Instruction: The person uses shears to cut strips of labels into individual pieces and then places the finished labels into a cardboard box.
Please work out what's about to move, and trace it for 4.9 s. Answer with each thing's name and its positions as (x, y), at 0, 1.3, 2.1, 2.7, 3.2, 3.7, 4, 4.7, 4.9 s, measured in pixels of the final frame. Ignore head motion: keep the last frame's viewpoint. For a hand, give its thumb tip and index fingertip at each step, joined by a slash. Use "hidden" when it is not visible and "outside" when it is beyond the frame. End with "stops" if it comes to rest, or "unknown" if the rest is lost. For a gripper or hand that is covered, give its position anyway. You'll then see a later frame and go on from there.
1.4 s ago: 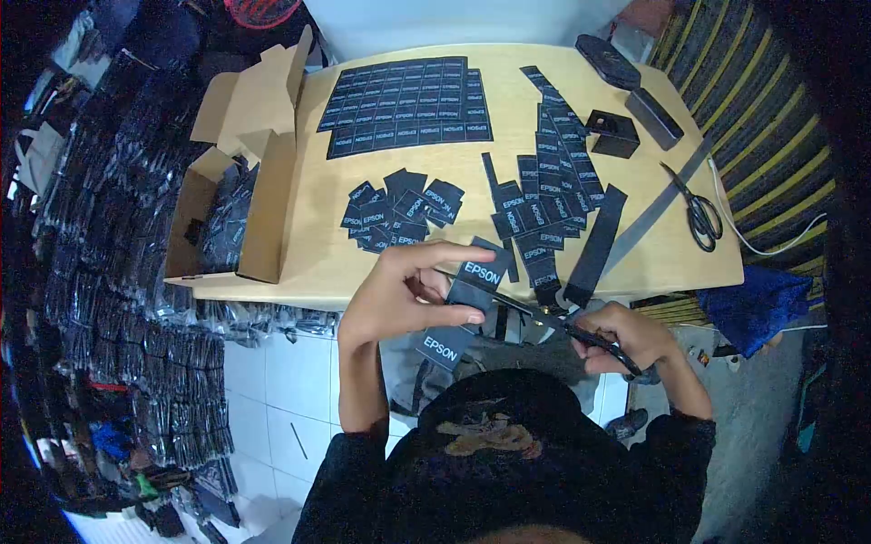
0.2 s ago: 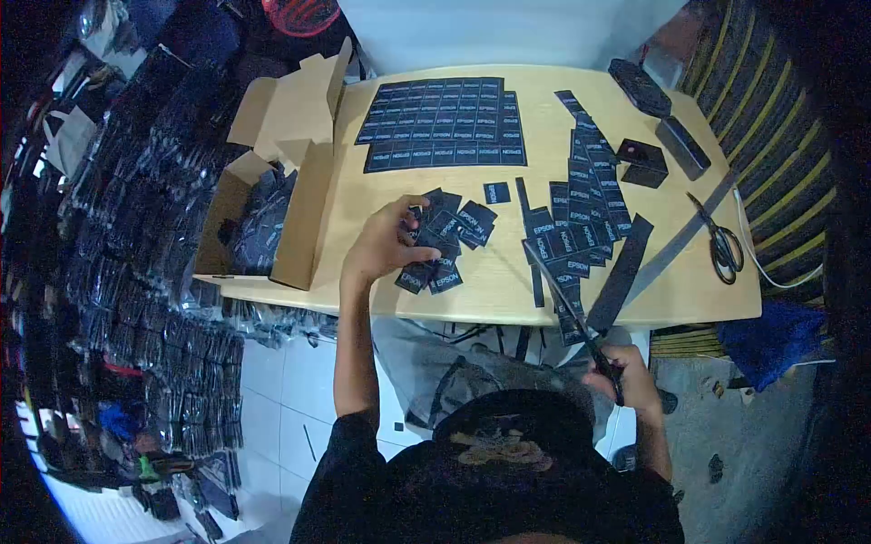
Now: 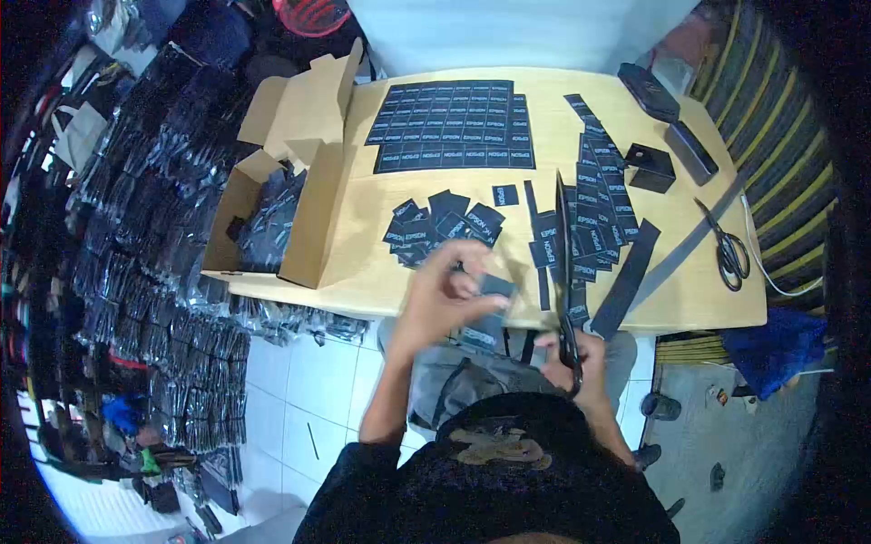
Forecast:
large black shears: (565, 292) (577, 335) (572, 354) (573, 356) (568, 355) (574, 347) (594, 339) (599, 341) (602, 339)
short black EPSON label strip: (487, 310) (455, 287) (505, 313) (508, 313) (506, 313) (488, 285) (445, 244) hidden hidden
pile of cut EPSON labels: (438, 226) (438, 226) (438, 226) (438, 226) (438, 226) (438, 226) (438, 226) (457, 241) (459, 239)
left hand: (497, 303)/(482, 256) (461, 316)/(452, 263) (497, 342)/(515, 285) (499, 345)/(519, 289) (496, 346)/(516, 290) (487, 317)/(496, 266) (458, 271)/(451, 218) (509, 253)/(502, 189) (504, 253)/(502, 205)
right hand: (537, 366)/(545, 353) (588, 402)/(588, 370) (594, 410)/(599, 387) (592, 409)/(600, 388) (587, 404)/(600, 389) (594, 393)/(609, 383) (606, 394)/(620, 391) stops

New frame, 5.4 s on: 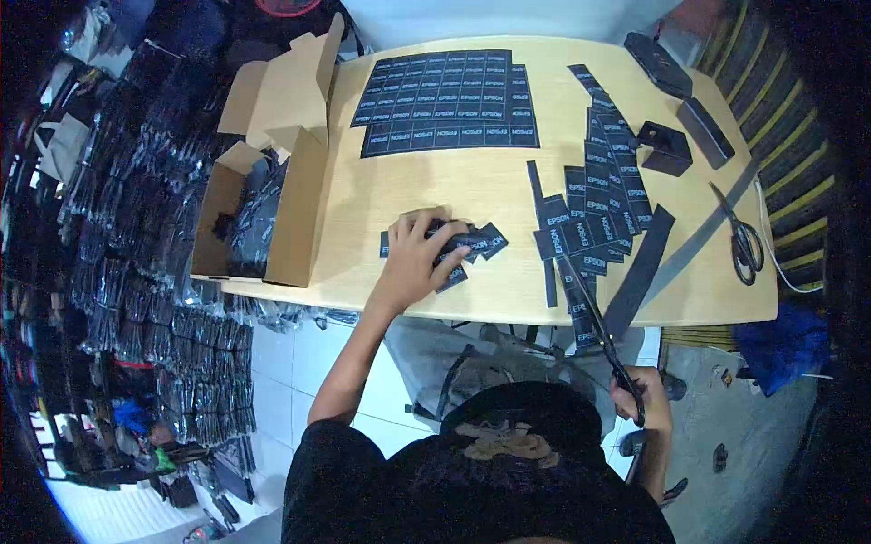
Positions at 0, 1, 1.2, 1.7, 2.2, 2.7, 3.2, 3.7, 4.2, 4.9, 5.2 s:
large black shears: (600, 333) (596, 347) (591, 338) (597, 344) (584, 343) (615, 336) (614, 342) (612, 265) (558, 261) (523, 279) (546, 276)
pile of cut EPSON labels: (442, 248) (249, 216) (249, 216) (249, 216) (249, 216) hidden hidden hidden hidden hidden hidden
black EPSON label strip: (574, 279) (574, 279) (574, 279) (574, 279) (574, 279) (574, 279) (576, 260) (571, 291) (533, 377) (544, 380) (535, 346)
thin black offcut strip: (543, 233) (543, 233) (543, 233) (543, 233) (543, 233) (543, 233) (547, 214) (547, 222) stops
left hand: (462, 250)/(462, 228) (248, 175)/(231, 162) (356, 206)/(329, 150) (473, 265)/(482, 250) (242, 191)/(230, 176) (555, 254)/(538, 194) (553, 201)/(555, 187) (562, 302)/(558, 292) (540, 372)/(543, 321) (544, 348)/(541, 326) (518, 322)/(511, 312)
right hand: (608, 395)/(617, 397) (601, 403)/(607, 402) (600, 401)/(607, 408) (601, 405)/(606, 409) (588, 402)/(598, 399) (594, 401)/(605, 402) (591, 395)/(601, 394) (565, 320)/(579, 289) (528, 338)/(533, 319) (523, 372)/(538, 340) (534, 364)/(544, 337)

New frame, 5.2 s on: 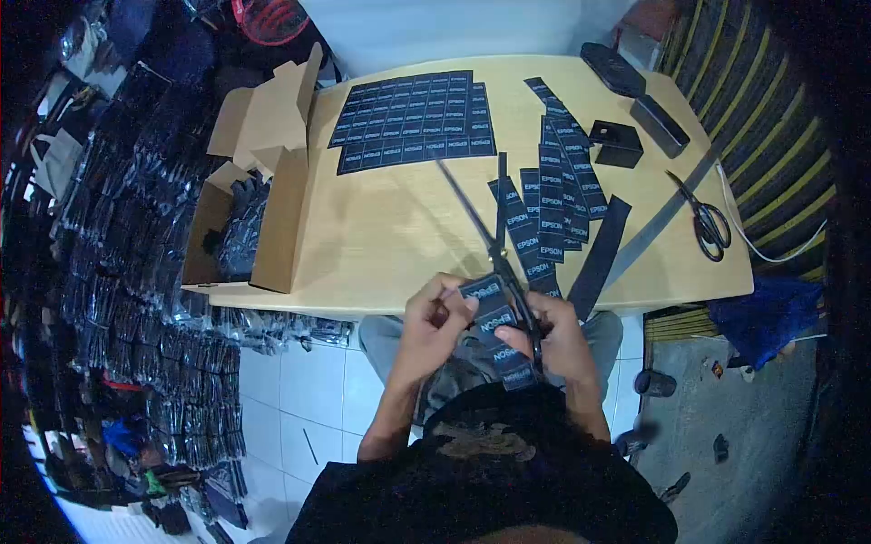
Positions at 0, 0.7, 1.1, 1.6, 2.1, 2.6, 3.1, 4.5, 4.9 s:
large black shears: (498, 258) (569, 286) (570, 311) (566, 340) (557, 341) (554, 338) (562, 322) (542, 275) (562, 341)
black EPSON label strip: (497, 326) (462, 297) (432, 266) (462, 321) (474, 326) (474, 325) (449, 297) (450, 267) (457, 294)
left hand: (476, 302)/(469, 293) (461, 300)/(447, 265) (449, 281)/(431, 254) (464, 339)/(474, 295) (480, 351)/(495, 302) (480, 347)/(492, 299) (458, 293)/(467, 254) (457, 288)/(441, 241) (453, 329)/(453, 260)
right hand: (495, 339)/(503, 316) (564, 380)/(548, 330) (590, 402)/(583, 340) (613, 408)/(601, 363) (600, 404)/(598, 371) (592, 396)/(600, 371) (599, 378)/(613, 359) (523, 352)/(533, 324) (592, 415)/(581, 367)

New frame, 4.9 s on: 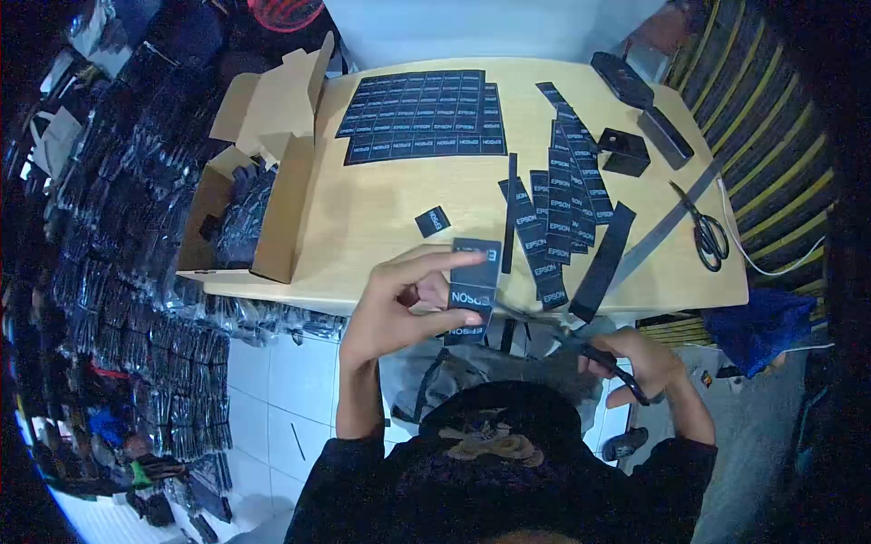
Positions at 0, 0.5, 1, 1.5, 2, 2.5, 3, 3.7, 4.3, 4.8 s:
large black shears: (572, 340) (560, 336) (563, 335) (568, 312) (551, 289) (535, 222) (543, 302) (544, 330) (544, 327) (570, 309)
black EPSON label strip: (472, 290) (486, 320) (486, 319) (451, 267) (394, 265) (497, 284) (446, 260) (471, 304) (472, 299) (428, 235)
left hand: (470, 324)/(474, 255) (480, 345)/(499, 284) (475, 346)/(501, 284) (453, 281)/(462, 230) (402, 265)/(382, 174) (497, 324)/(462, 233) (451, 292)/(440, 239) (461, 340)/(477, 288) (462, 334)/(478, 275) (433, 257)/(436, 222)
right hand: (599, 413)/(589, 366) (601, 402)/(593, 367) (598, 396)/(604, 367) (599, 379)/(610, 363) (559, 363)/(562, 339) (505, 290)/(521, 297) (571, 389)/(558, 330) (589, 399)/(587, 363) (584, 387)/(589, 362) (597, 370)/(612, 357)

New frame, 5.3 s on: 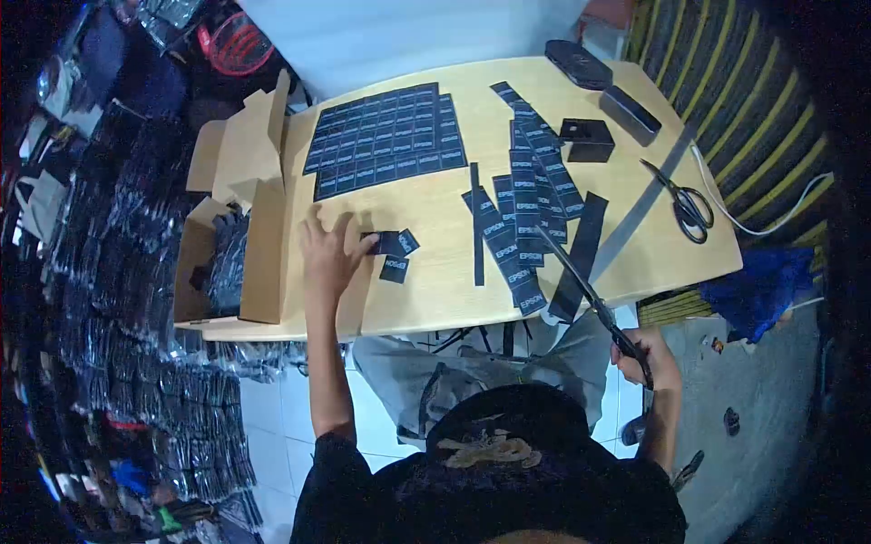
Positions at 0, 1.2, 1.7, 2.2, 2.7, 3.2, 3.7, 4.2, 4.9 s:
large black shears: (593, 299) (525, 244) (570, 298) (548, 342) (538, 345) (537, 340) (536, 337) (557, 316) (441, 235)
black EPSON label strip: hidden (521, 293) (457, 282) (465, 316) (465, 320) (464, 315) (465, 315) (403, 301) (429, 298)
left hand: (370, 238)/(347, 213) (522, 329)/(515, 280) (472, 312)/(456, 264) (462, 357)/(476, 300) (458, 365)/(476, 309) (455, 364)/(474, 303) (456, 362)/(474, 302) (410, 274)/(411, 228) (436, 300)/(380, 201)
right hand: (611, 366)/(621, 365) (523, 315)/(528, 318) (580, 380)/(560, 340) (602, 416)/(592, 367) (596, 412)/(580, 368) (598, 407)/(582, 367) (587, 395)/(590, 365) (586, 371)/(598, 361) (439, 306)/(450, 300)

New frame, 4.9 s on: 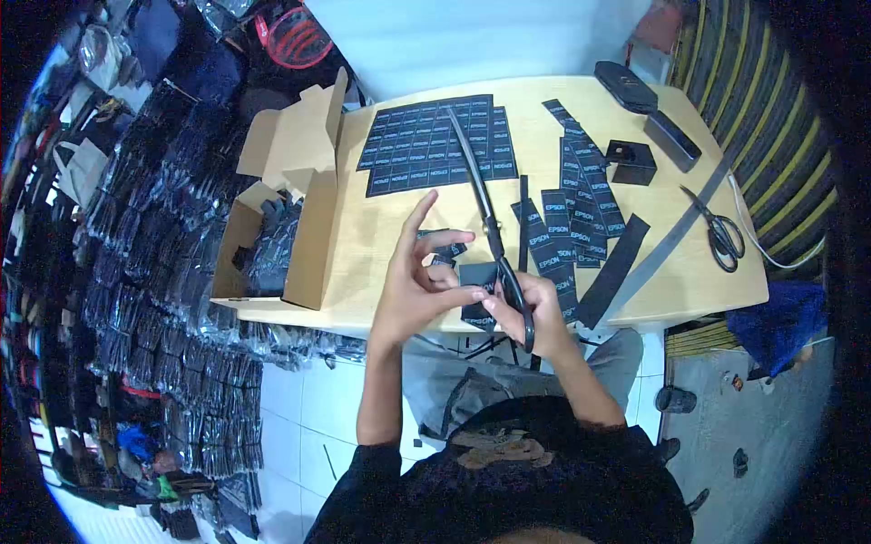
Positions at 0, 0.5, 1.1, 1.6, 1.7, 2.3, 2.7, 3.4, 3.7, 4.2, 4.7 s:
large black shears: (494, 238) (553, 283) (570, 355) (568, 353) (568, 352) (567, 350) (566, 346) (590, 328) (589, 327) (508, 251) (559, 292)
black EPSON label strip: (478, 295) (465, 286) (478, 342) (492, 343) (492, 342) (488, 353) (488, 349) (449, 305) (427, 288) (498, 304) (468, 299)
left hand: (484, 297)/(441, 200) (474, 316)/(465, 270) (478, 353)/(494, 296) (495, 366)/(514, 306) (494, 365)/(513, 306) (495, 359)/(512, 304) (492, 358)/(511, 296) (458, 298)/(462, 249) (433, 285)/(435, 233) (502, 303)/(466, 235) (473, 313)/(460, 267)
right hand: (486, 305)/(496, 300) (546, 360)/(542, 333) (616, 427)/(604, 382) (611, 419)/(605, 382) (609, 418)/(604, 381) (608, 412)/(605, 376) (606, 404)/(610, 374) (616, 380)/(630, 365) (605, 384)/(615, 369) (502, 317)/(501, 306) (566, 381)/(554, 321)

